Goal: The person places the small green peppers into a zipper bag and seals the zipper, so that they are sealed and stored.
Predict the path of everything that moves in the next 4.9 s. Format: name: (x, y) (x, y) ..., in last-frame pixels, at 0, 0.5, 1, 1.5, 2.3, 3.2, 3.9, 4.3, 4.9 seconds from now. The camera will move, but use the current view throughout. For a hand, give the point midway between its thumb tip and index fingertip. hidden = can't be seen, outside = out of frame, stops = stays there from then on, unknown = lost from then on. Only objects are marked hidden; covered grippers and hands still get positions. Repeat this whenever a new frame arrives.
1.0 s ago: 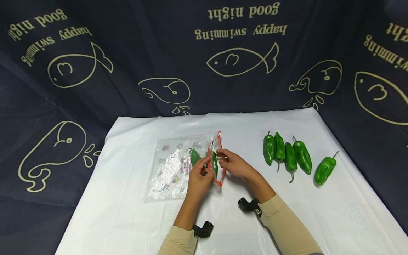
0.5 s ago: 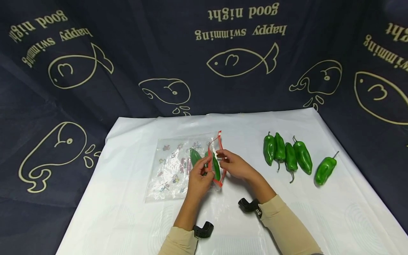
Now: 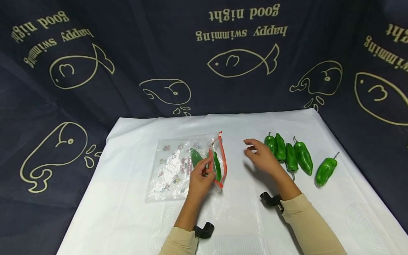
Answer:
green pepper: (270, 145) (268, 150) (269, 150) (268, 150) (268, 151) (262, 147) (256, 151) (253, 152) (248, 152)
right hand: (245, 146) (266, 141) (268, 141) (270, 141) (268, 142) (264, 139) (257, 142) (255, 143) (250, 144)

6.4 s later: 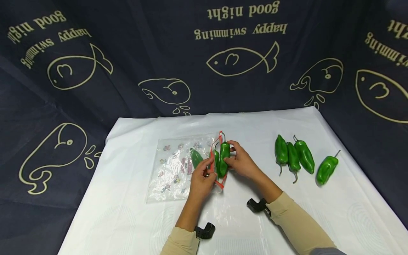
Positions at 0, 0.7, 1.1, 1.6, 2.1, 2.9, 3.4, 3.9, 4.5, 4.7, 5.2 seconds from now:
green pepper: (196, 158) (194, 160) (193, 160) (192, 161) (190, 162) (183, 169) stops
green pepper: (215, 163) (212, 162) (211, 161) (207, 160) (205, 160) (200, 161) stops
green pepper: (224, 158) (220, 164) (221, 165) (218, 165) (216, 165) (209, 160) stops
right hand: (226, 151) (222, 158) (223, 158) (225, 159) (224, 160) (221, 162) (227, 159) (240, 152) (261, 150) (268, 148) (277, 145)

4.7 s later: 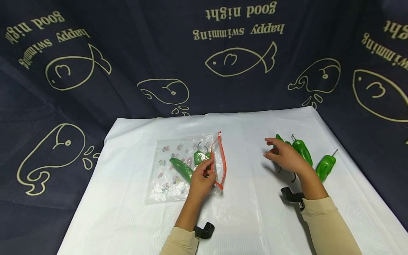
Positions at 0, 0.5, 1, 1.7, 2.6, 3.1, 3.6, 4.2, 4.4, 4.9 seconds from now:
green pepper: (279, 140) (277, 151) (276, 150) (275, 150) (275, 148) (274, 147) (273, 147) (269, 147) (266, 147) (255, 148)
right hand: (266, 147) (275, 145) (275, 146) (275, 145) (275, 147) (274, 149) (274, 148) (273, 144) (269, 144) (260, 147)

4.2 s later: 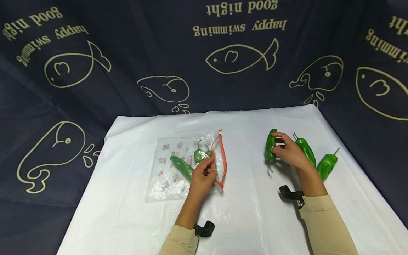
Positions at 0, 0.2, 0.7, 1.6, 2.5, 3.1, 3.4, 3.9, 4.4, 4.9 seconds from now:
green pepper: (182, 167) (182, 167) (182, 167) (182, 167) (182, 167) (182, 167) (182, 167) (181, 170) (178, 173) (173, 177)
green pepper: (199, 159) (199, 159) (199, 159) (199, 159) (199, 159) (199, 159) (199, 159) (197, 160) (193, 161) (190, 163)
green pepper: (208, 155) (208, 155) (208, 155) (208, 155) (208, 155) (208, 155) (208, 155) (206, 156) (201, 160) (199, 161)
green pepper: (270, 146) (267, 146) (256, 147) (244, 146) (235, 146) (225, 149) (221, 154) (220, 157) (216, 159) (212, 156)
right hand: (274, 142) (270, 143) (260, 145) (249, 144) (240, 143) (230, 146) (224, 150) (223, 153) (221, 157) (222, 159)

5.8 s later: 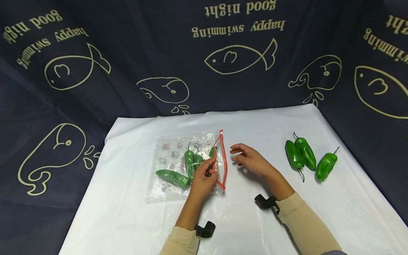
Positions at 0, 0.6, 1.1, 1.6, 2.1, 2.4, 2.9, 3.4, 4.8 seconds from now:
green pepper: (294, 155) (294, 155) (294, 155) (293, 155) (293, 155) (292, 154) (291, 154) (290, 154) (274, 156)
right hand: (234, 153) (258, 146) (281, 142) (292, 145) (293, 147) (292, 147) (291, 148) (294, 147) (278, 149)

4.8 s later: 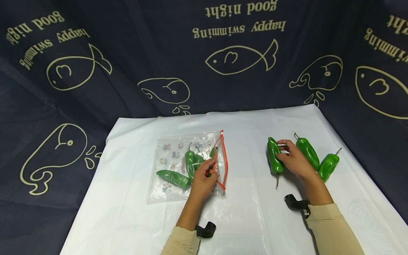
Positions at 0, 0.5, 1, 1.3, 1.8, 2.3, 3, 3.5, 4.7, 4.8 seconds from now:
green pepper: (275, 156) (266, 156) (256, 154) (249, 153) (237, 149) (229, 150) (222, 160) (221, 161) (217, 160) (217, 160)
right hand: (279, 150) (271, 149) (260, 148) (253, 145) (243, 142) (234, 143) (225, 154) (226, 155) (224, 158) (224, 158)

